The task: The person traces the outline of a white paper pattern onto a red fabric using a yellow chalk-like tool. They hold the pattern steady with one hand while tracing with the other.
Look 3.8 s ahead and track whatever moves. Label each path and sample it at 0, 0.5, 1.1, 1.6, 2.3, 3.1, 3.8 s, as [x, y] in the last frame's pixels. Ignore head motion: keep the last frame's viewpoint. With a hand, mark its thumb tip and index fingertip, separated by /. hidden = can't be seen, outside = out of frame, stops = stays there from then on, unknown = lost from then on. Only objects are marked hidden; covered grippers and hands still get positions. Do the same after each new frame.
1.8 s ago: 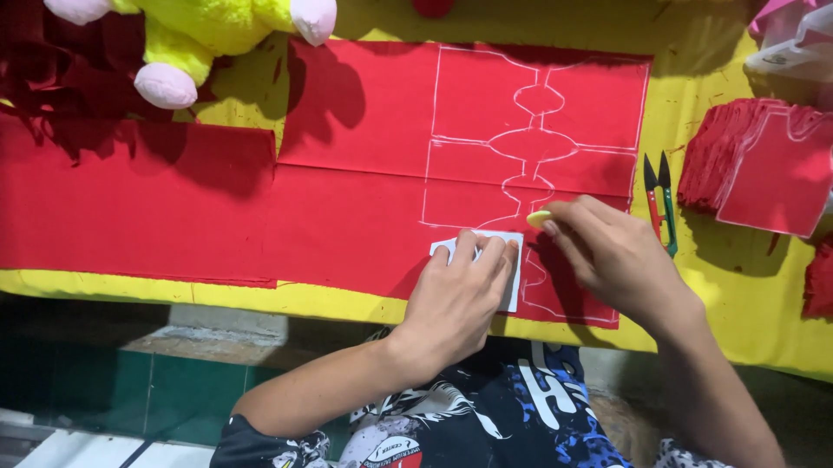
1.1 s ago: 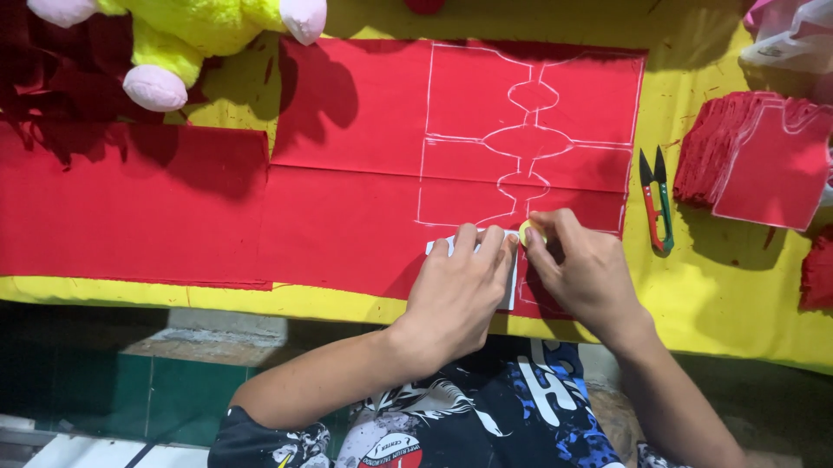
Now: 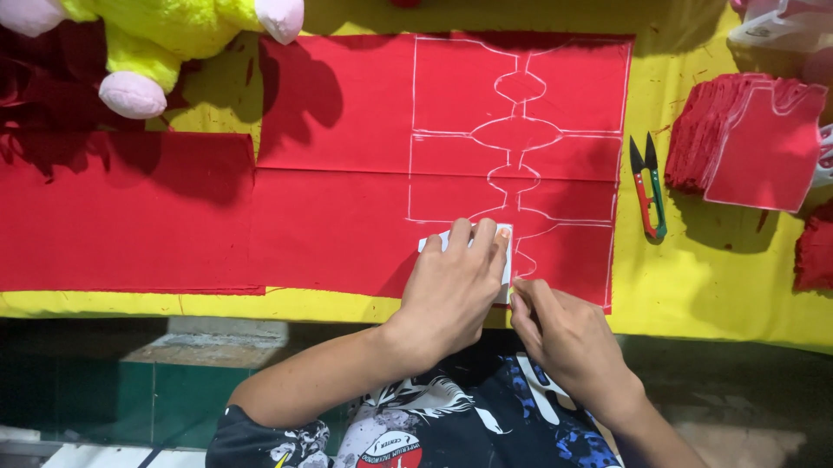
yellow tailor's chalk: [514, 291] [518, 301] [514, 306] [509, 306] [499, 310] [456, 314] [517, 306]
left hand: [472, 296]/[499, 230] [473, 297]/[499, 231] [473, 294]/[502, 230] [491, 293]/[506, 229] [490, 294]/[501, 233] [485, 288]/[496, 233] [490, 295]/[500, 232]
right hand: [516, 304]/[521, 296] [522, 307]/[526, 292] [519, 310]/[523, 296] [527, 316]/[518, 304] [530, 315]/[509, 304] [478, 315]/[463, 305] [525, 316]/[524, 300]

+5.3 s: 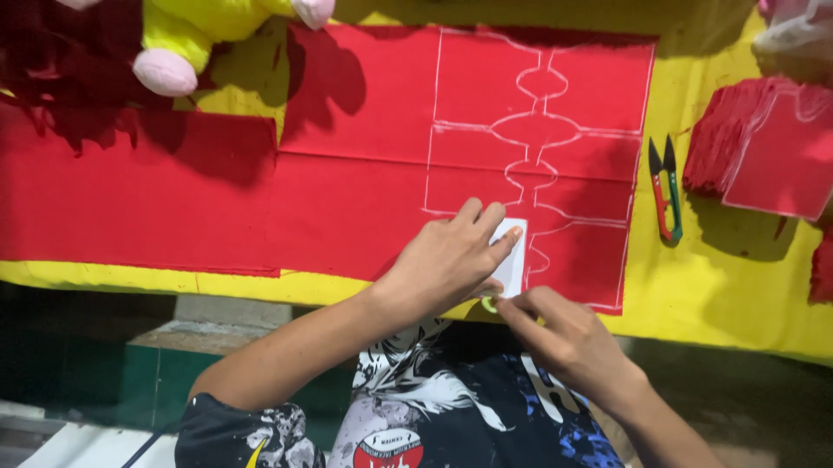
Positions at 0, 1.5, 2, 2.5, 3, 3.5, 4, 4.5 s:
yellow tailor's chalk: [489, 304] [458, 223] [453, 211] [444, 217] [419, 217] [420, 201] [414, 226] [412, 244]
left hand: [497, 288]/[510, 229] [508, 289]/[498, 258] [501, 278]/[502, 266] [497, 281]/[501, 273] [493, 284]/[498, 278] [495, 275]/[503, 234] [493, 296]/[497, 290] [490, 294]/[501, 260]
right hand: [522, 315]/[501, 302] [474, 231]/[467, 222] [462, 218]/[466, 217] [456, 226]/[462, 225] [428, 223]/[426, 221] [436, 205]/[422, 201] [422, 230]/[414, 225] [440, 244]/[424, 240]

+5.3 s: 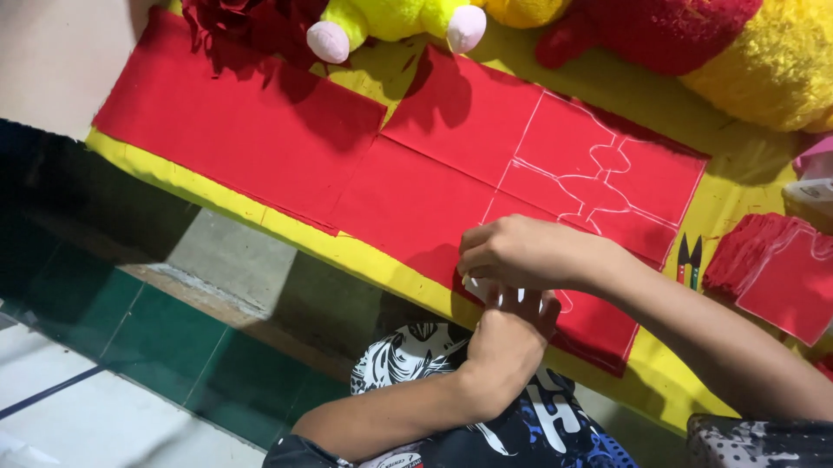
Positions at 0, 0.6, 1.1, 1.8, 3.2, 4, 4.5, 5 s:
yellow tailor's chalk: [465, 279] [459, 292] hidden hidden [465, 268] [475, 258] stops
left hand: [521, 326]/[539, 297] [524, 329]/[542, 295] [521, 332]/[547, 288] [519, 330]/[542, 296] [525, 334]/[519, 345] [518, 327]/[532, 300] [527, 327]/[533, 280] [529, 334]/[533, 283]
right hand: [477, 276]/[476, 278] [475, 289]/[477, 294] [483, 274]/[484, 280] [485, 279]/[484, 283] [472, 271]/[491, 268] [484, 280]/[495, 268] [492, 251]/[507, 251] [485, 254]/[510, 255]

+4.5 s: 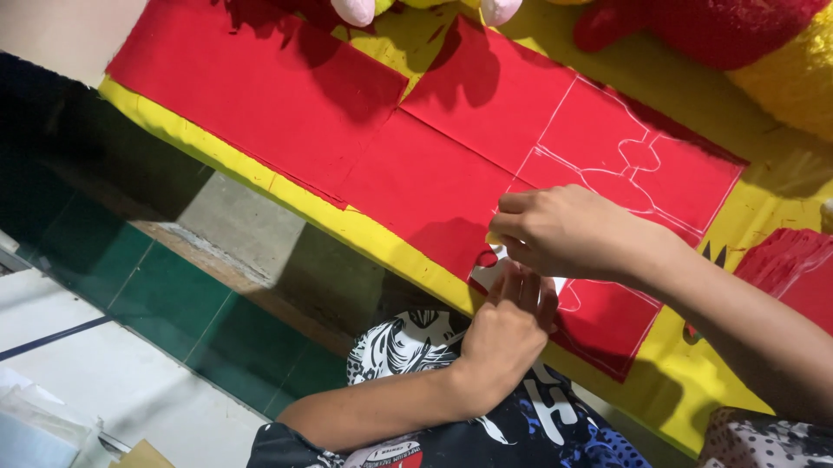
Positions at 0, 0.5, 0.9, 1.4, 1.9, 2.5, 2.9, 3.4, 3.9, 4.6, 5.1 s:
yellow tailor's chalk: [493, 238] [490, 242] [480, 245] [481, 242] [497, 226] [486, 237] [475, 254] [481, 278] [483, 259] [485, 231] hidden
left hand: [531, 321]/[544, 273] [533, 328]/[543, 277] [522, 343]/[538, 278] [521, 342]/[531, 280] [527, 332]/[543, 274] [522, 337]/[540, 275] [516, 340]/[506, 352] [546, 334]/[540, 280] [544, 337]/[544, 281] [519, 337]/[508, 337] [544, 334]/[539, 290]
right hand: [504, 240]/[520, 240] [497, 241]/[522, 246] [517, 251]/[513, 250] [500, 251]/[514, 247] [506, 237]/[500, 226] [496, 243]/[504, 243] [486, 266]/[498, 265] [490, 277]/[498, 272] [516, 276]/[501, 258] [488, 236]/[509, 240] [492, 253]/[497, 246]

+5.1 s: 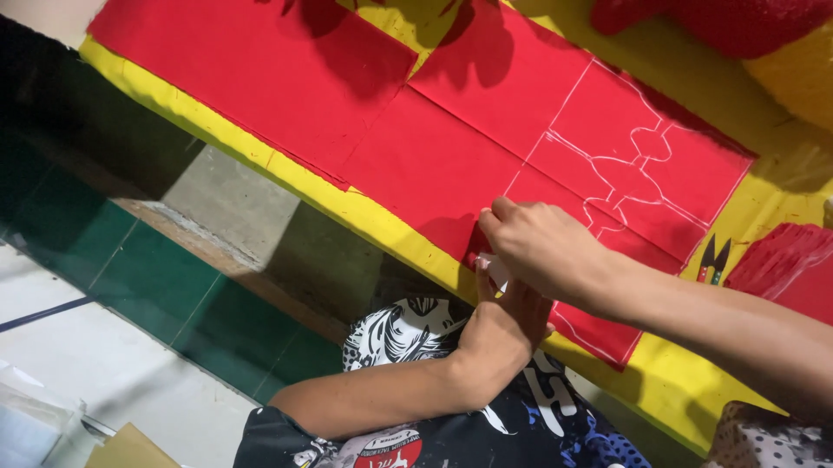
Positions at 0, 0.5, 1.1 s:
left hand: [547, 324]/[544, 280] [546, 323]/[534, 284] [518, 331]/[506, 327]

